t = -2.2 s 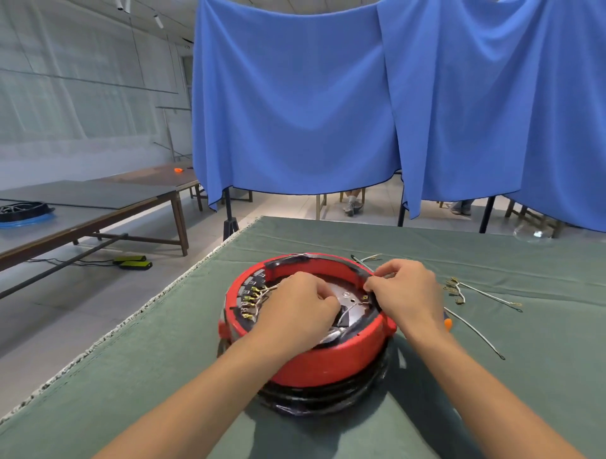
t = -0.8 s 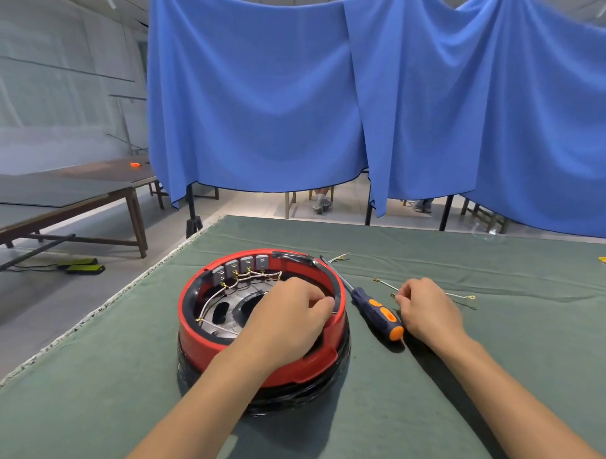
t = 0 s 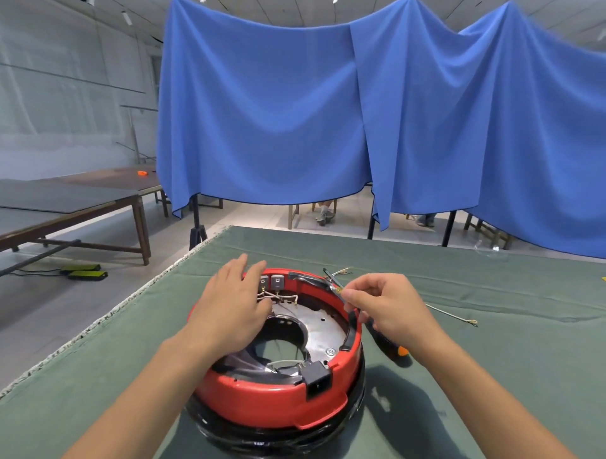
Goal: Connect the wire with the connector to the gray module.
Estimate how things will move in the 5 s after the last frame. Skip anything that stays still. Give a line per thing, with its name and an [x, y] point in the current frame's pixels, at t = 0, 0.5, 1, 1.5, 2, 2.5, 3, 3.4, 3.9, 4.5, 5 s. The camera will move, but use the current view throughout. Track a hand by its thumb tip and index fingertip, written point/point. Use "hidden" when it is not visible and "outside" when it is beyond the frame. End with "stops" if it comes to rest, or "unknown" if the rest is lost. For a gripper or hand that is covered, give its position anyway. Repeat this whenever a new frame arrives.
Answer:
round red and black appliance base: [276, 360] [285, 382] [299, 388] [300, 392] [300, 393] [298, 393] [297, 392] [298, 393] [293, 392] [307, 387] [303, 380]
long white wire with brass connector: [348, 297] [332, 303] [290, 312] [277, 325] [304, 354] [303, 353] [301, 353] [292, 354] [289, 355] [309, 349] [309, 349]
left hand: [269, 293]/[262, 255] [259, 294]/[248, 275] [249, 292]/[251, 287] [248, 293]/[250, 288] [247, 297]/[259, 284] [246, 297]/[260, 282] [247, 296]/[260, 285] [244, 299]/[260, 288] [243, 292]/[250, 286] [256, 301]/[260, 295] [257, 302]/[267, 286]
right hand: [342, 289]/[342, 299] [330, 289]/[329, 299] [274, 298]/[278, 307] [279, 318]/[283, 315] [275, 321]/[278, 321] [276, 319]/[278, 322] [274, 314]/[275, 319] [272, 313]/[278, 315] [269, 315]/[279, 321] [382, 286]/[376, 290] [394, 309]/[392, 294]

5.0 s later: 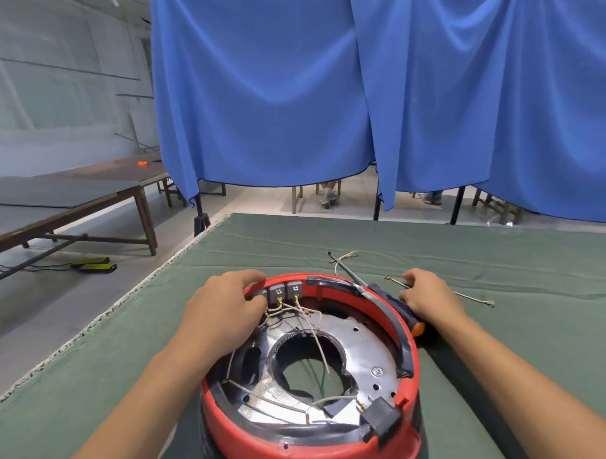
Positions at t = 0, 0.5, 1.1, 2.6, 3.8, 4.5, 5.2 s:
round red and black appliance base: [311, 371] [310, 370] [308, 369] [308, 383] [311, 382] [285, 380] [280, 383]
short white wire with brass connector: [396, 281] [406, 284] [417, 288] [303, 290] [327, 327] [299, 311] [305, 307]
blue and orange screwdriver: [396, 307] [404, 303] [373, 287] stops
left hand: [259, 293]/[269, 275] [263, 288]/[268, 277] [262, 287]/[269, 278] [292, 282]/[296, 283] [329, 329]/[330, 335] [295, 310]/[300, 321] [317, 314]/[317, 308]
right hand: [404, 292]/[401, 277] [409, 291]/[411, 303] [427, 290]/[424, 300] [314, 289]/[302, 296] [378, 312]/[375, 312] [312, 288]/[310, 296] [318, 289]/[329, 313]

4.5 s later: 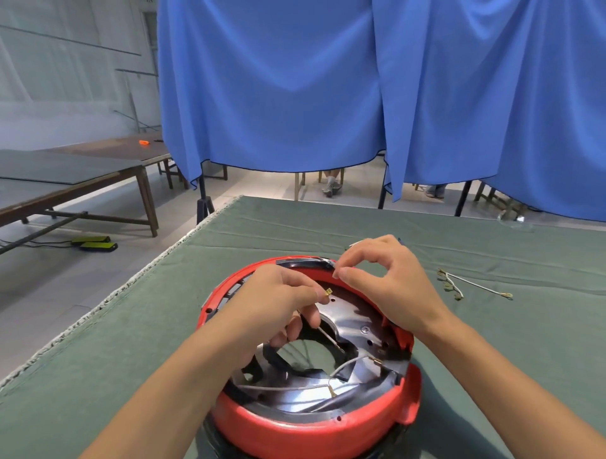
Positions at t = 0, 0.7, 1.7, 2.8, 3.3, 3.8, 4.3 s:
short white wire with brass connector: [324, 293] [329, 290] [369, 346] [372, 343] [371, 343] [367, 342] [365, 338]
left hand: [319, 292]/[326, 303] [343, 296]/[344, 290] [370, 342]/[375, 347] [377, 340]/[385, 345] [379, 338]/[385, 343] [357, 326]/[369, 335] [313, 283]/[323, 288]
right hand: [336, 272]/[336, 279] [341, 272]/[352, 296] [363, 284]/[366, 301] [358, 288]/[363, 300] [358, 287]/[358, 297] [352, 279]/[360, 298] [440, 274]/[437, 265]

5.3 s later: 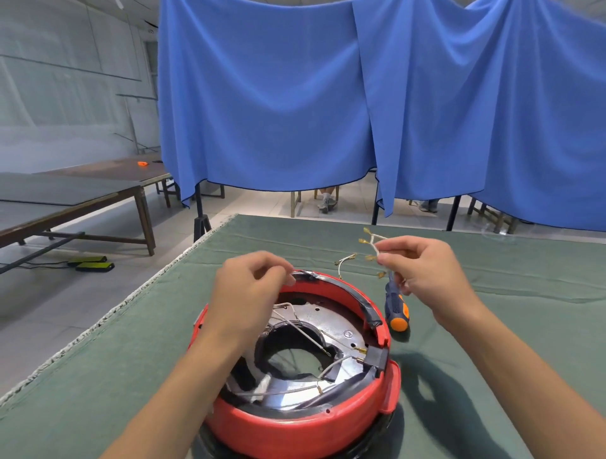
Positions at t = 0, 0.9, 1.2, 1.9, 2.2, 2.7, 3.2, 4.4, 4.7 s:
round red and black appliance base: [295, 369] [298, 368] [301, 363] [303, 364] stops
branched white wire with several brass connectors: [375, 248] [313, 319] [308, 315] [299, 265] [264, 257] [239, 264] [258, 272] [247, 305] [248, 307]
left hand: [277, 271]/[295, 273] [226, 285]/[238, 290] [228, 286]/[240, 290] [228, 285]/[239, 289] [229, 283]/[240, 286] [229, 283]/[242, 279] stops
right hand: [378, 257]/[372, 249] [328, 301]/[310, 293] [313, 293]/[319, 297] [314, 257]/[311, 265] [277, 251]/[287, 254] [264, 231]/[255, 267] [273, 254]/[274, 266] [265, 301]/[268, 308] [263, 299]/[265, 301]

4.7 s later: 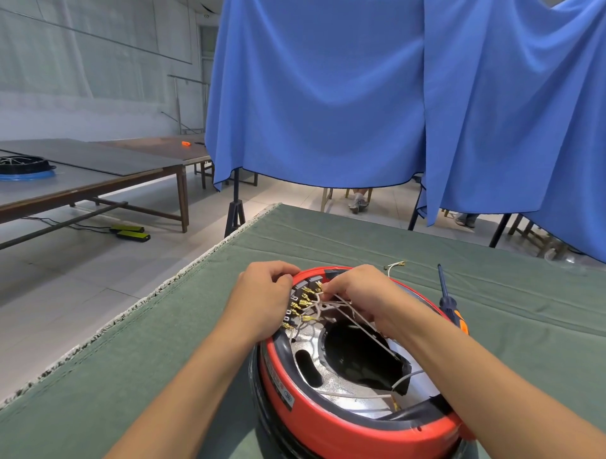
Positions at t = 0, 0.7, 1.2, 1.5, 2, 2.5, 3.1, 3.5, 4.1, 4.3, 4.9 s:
branched white wire with several brass connectors: [318, 303] [314, 303] [312, 299] [306, 308] stops
right hand: [320, 296]/[323, 298] [317, 287]/[316, 300] [313, 269]/[317, 280] [301, 287]/[309, 294] [316, 287]/[310, 296] [312, 289]/[315, 299] [312, 286]/[315, 288] [312, 287]/[315, 289] [316, 284]/[317, 289] [313, 278]/[312, 281] [309, 279]/[307, 289]

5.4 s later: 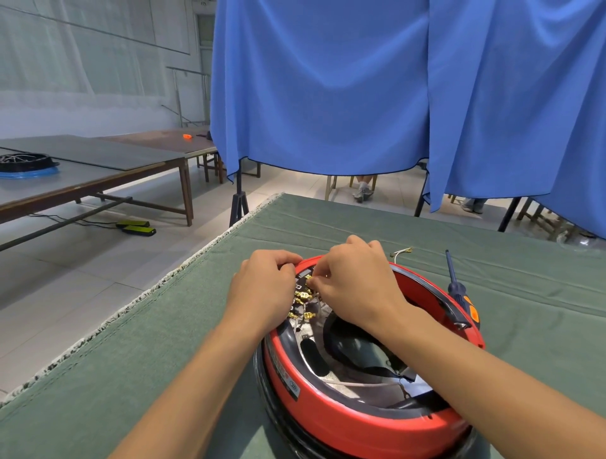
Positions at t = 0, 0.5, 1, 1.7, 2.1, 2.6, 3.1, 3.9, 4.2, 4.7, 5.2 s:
branched white wire with several brass connectors: [306, 297] [304, 299] [303, 302] [303, 301] [301, 302] [298, 301] [298, 299] [300, 298] [300, 298] [299, 308] [303, 306]
left hand: [287, 263]/[306, 259] [287, 266]/[309, 262] [287, 264]/[305, 260] [286, 263]/[304, 258] [286, 263]/[300, 259] [286, 260]/[286, 281] [290, 258]/[286, 281] [288, 261]/[293, 278] stops
right hand: [308, 264]/[312, 276] [303, 275]/[301, 278] [300, 286]/[301, 289] [309, 286]/[306, 292] [303, 285]/[303, 290] [302, 276]/[303, 282] [298, 274]/[300, 281] [299, 275]/[301, 282] [304, 275]/[304, 284] [297, 296]/[296, 296] [303, 297]/[304, 303]

